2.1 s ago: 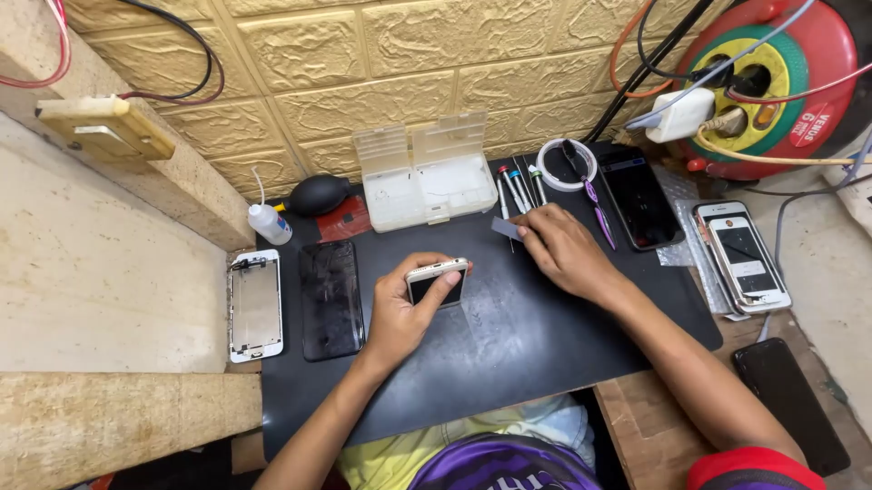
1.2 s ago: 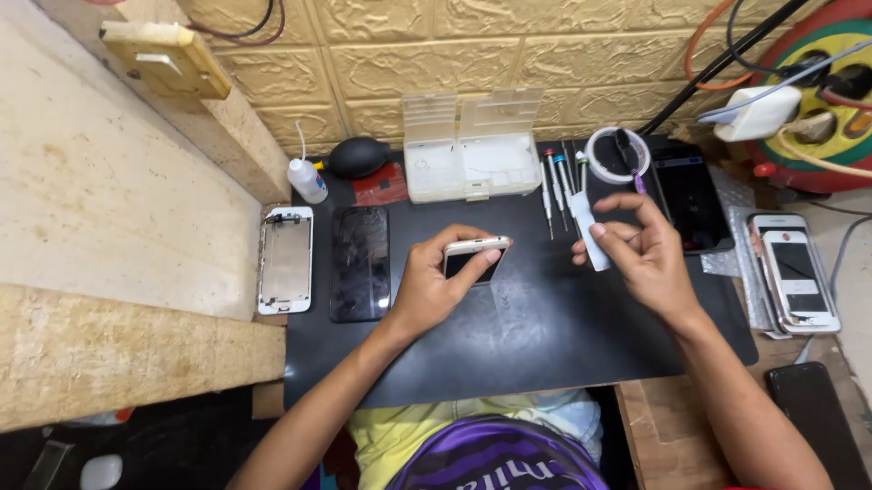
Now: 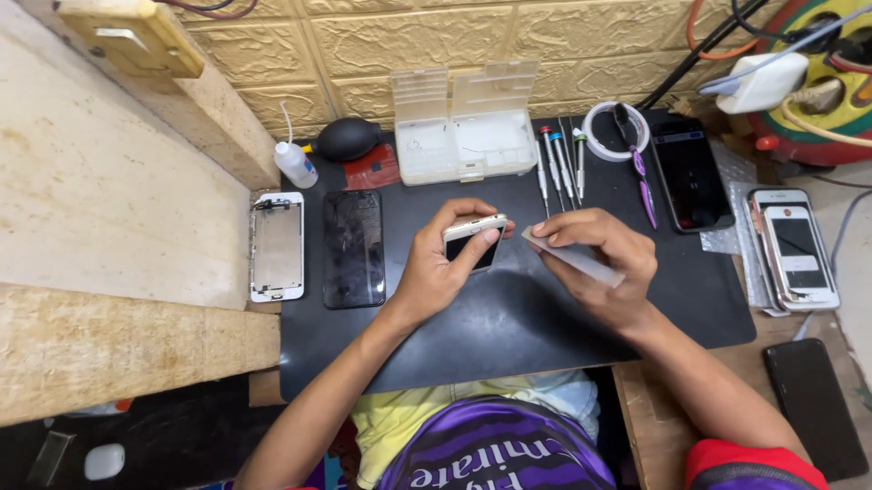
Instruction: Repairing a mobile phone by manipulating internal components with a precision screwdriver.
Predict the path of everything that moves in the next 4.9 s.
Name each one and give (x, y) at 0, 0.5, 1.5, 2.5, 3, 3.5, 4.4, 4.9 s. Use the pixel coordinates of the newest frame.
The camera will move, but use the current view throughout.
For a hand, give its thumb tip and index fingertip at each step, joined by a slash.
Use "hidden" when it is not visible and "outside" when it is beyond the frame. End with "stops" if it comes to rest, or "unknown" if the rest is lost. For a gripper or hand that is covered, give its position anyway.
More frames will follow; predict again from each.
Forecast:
white smartphone: (473, 241) (472, 245) (474, 249) (490, 241) (497, 241) (499, 242) (508, 250) (511, 248)
flat metal pry tool: (574, 259) (541, 263) (544, 228) (536, 186) (554, 196) (550, 189) (549, 196) (562, 236)
left hand: (497, 231)/(497, 210) (495, 235)/(495, 217) (500, 243)/(499, 223) (508, 233)/(491, 227) (507, 230)/(496, 224) (510, 232)/(499, 227) (535, 250)/(513, 226) (514, 252)/(519, 223)
right hand: (532, 248)/(553, 242) (516, 248)/(518, 250) (517, 235)/(513, 231) (505, 222)/(504, 210) (517, 225)/(515, 216) (518, 222)/(512, 211) (515, 228)/(511, 219) (515, 239)/(525, 228)

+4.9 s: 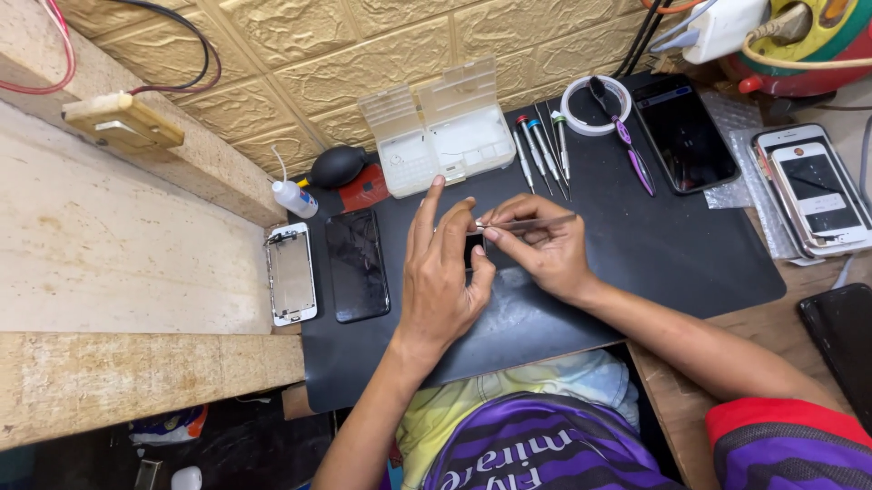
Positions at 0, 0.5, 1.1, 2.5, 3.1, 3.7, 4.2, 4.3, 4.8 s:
flat metal pry tool: (531, 223) (530, 240) (528, 260) (532, 236) (532, 239) (534, 253) (533, 260) stops
left hand: (478, 246)/(476, 219) (489, 222)/(480, 214) (489, 224)/(482, 221) (485, 251)/(480, 227) (486, 258)/(482, 229) (488, 239)/(485, 227) (493, 224)/(486, 222) stops
right hand: (486, 233)/(495, 221) (488, 241)/(497, 234) (488, 259)/(497, 257) (485, 240)/(494, 232) (485, 239)/(492, 237) (492, 247)/(498, 241) (489, 255)/(500, 253) (489, 255)/(502, 255) (494, 263)/(503, 261)

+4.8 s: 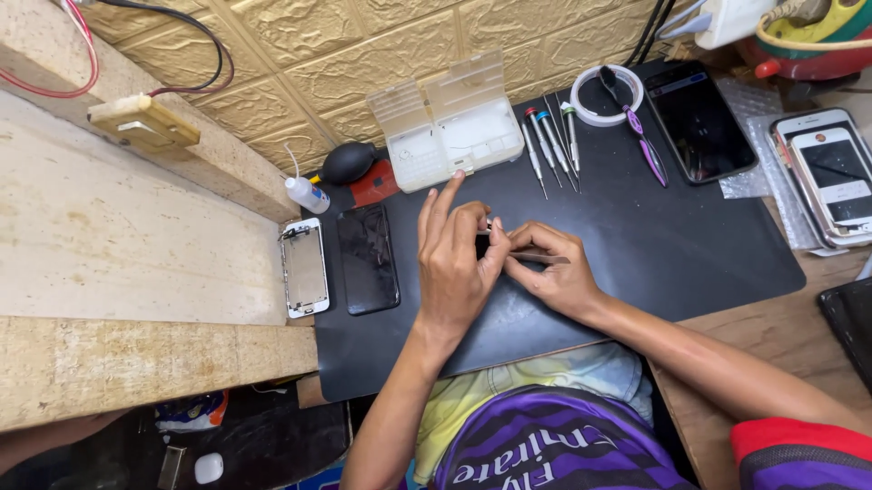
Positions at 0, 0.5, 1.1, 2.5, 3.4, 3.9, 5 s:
white smartphone: (482, 241) (479, 243) (445, 244) (426, 250) (448, 243) stops
flat metal pry tool: (535, 257) (534, 258) (478, 201) (426, 186) (503, 163) (485, 167) (500, 195)
left hand: (497, 219)/(487, 226) (494, 216)/(483, 227) (493, 222)/(423, 221) (445, 259)/(388, 196) (476, 239)/(417, 231) stops
right hand: (499, 256)/(507, 254) (504, 263)/(508, 252) (448, 223)/(437, 219) (411, 233)/(411, 222) (480, 206)/(475, 198) (463, 213)/(458, 194) (474, 227)/(471, 214)

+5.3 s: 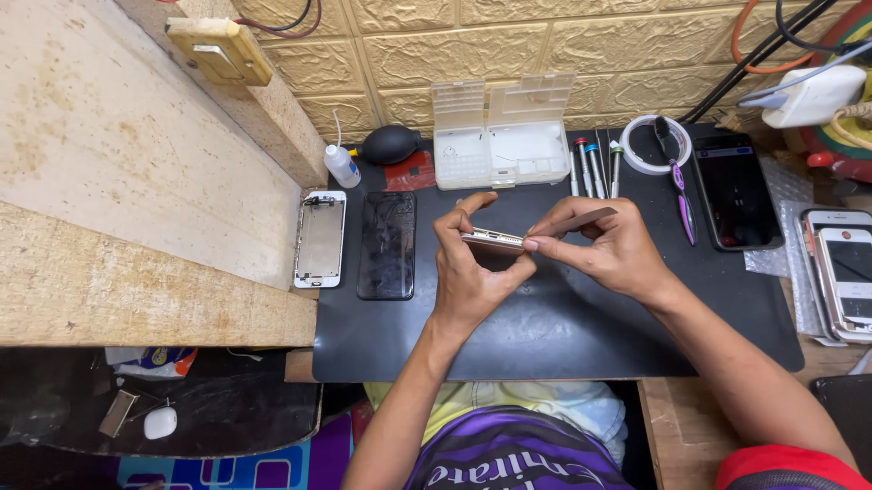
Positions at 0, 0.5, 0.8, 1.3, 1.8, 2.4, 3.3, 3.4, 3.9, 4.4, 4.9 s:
white smartphone: (493, 246) (493, 244) (493, 243) (494, 243) (494, 247) (492, 254) (514, 325) (516, 333) (516, 356) (519, 276) (514, 264)
flat metal pry tool: (572, 223) (572, 231) (567, 236) (572, 238) (604, 211) (605, 160) (587, 179) stops
left hand: (523, 252)/(473, 233) (522, 252)/(475, 230) (522, 252)/(476, 230) (523, 253)/(477, 228) (525, 252)/(477, 233) (526, 252)/(472, 235) (504, 281)/(518, 250) (505, 286)/(530, 264) (512, 276)/(553, 277) (501, 325)/(485, 236) (479, 300)/(482, 227)
right hand: (527, 243)/(528, 232) (525, 242)/(528, 234) (529, 242)/(529, 236) (528, 236)/(526, 236) (567, 217)/(566, 211) (601, 191)/(615, 162) (528, 332)/(499, 319) (532, 340)/(496, 327) (528, 361)/(508, 315) (522, 303)/(521, 252) (515, 291)/(516, 240)

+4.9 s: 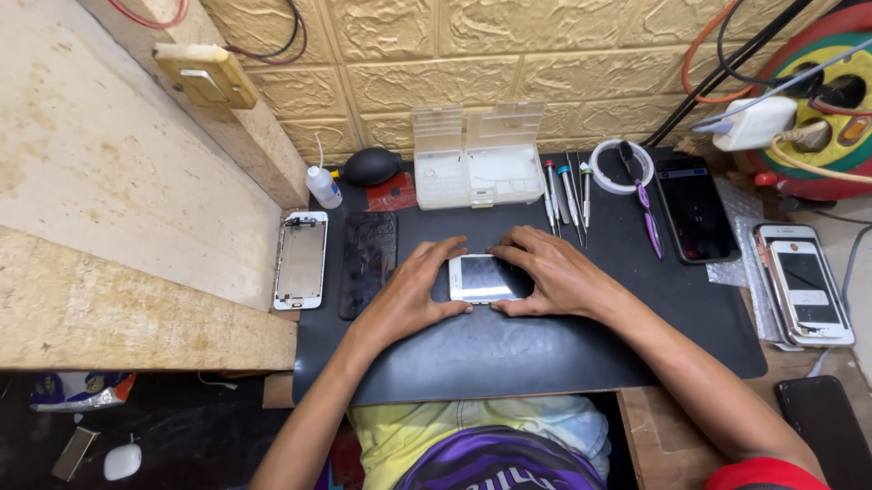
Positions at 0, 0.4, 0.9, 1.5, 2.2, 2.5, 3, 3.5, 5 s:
right hand: (496, 305)/(495, 256) (495, 300)/(495, 255) (494, 299)/(493, 256) (495, 300)/(492, 258) (494, 300)/(491, 258) (494, 300)/(493, 258) (492, 302)/(492, 260) (494, 297)/(490, 244) (514, 303)/(508, 287)

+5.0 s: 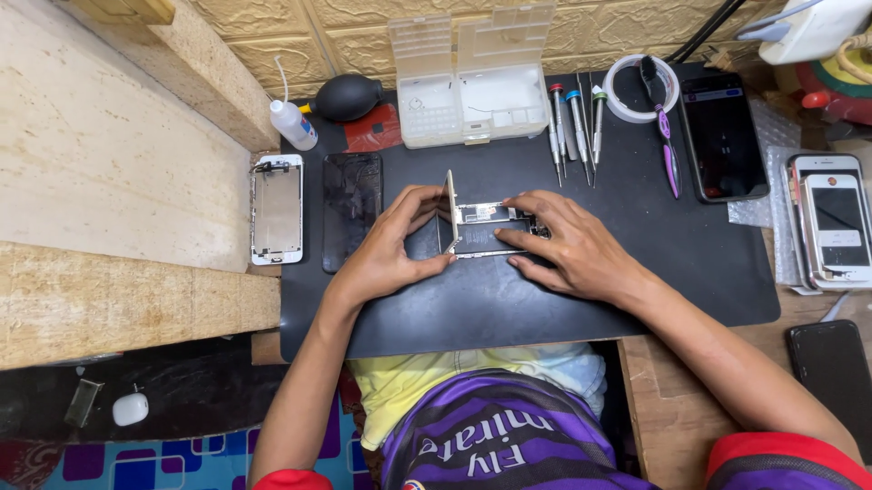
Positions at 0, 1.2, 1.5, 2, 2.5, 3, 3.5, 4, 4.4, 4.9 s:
red-capped precision screwdriver: (556, 123) (556, 123) (554, 114) (573, 107) (552, 174) (529, 185) stops
right hand: (509, 256)/(503, 238) (560, 128)/(569, 118) (548, 122)/(564, 125) (577, 103)/(577, 114) (541, 195)/(583, 137) (527, 201)/(543, 154) (523, 199)/(534, 154) (533, 198)/(539, 156) stops

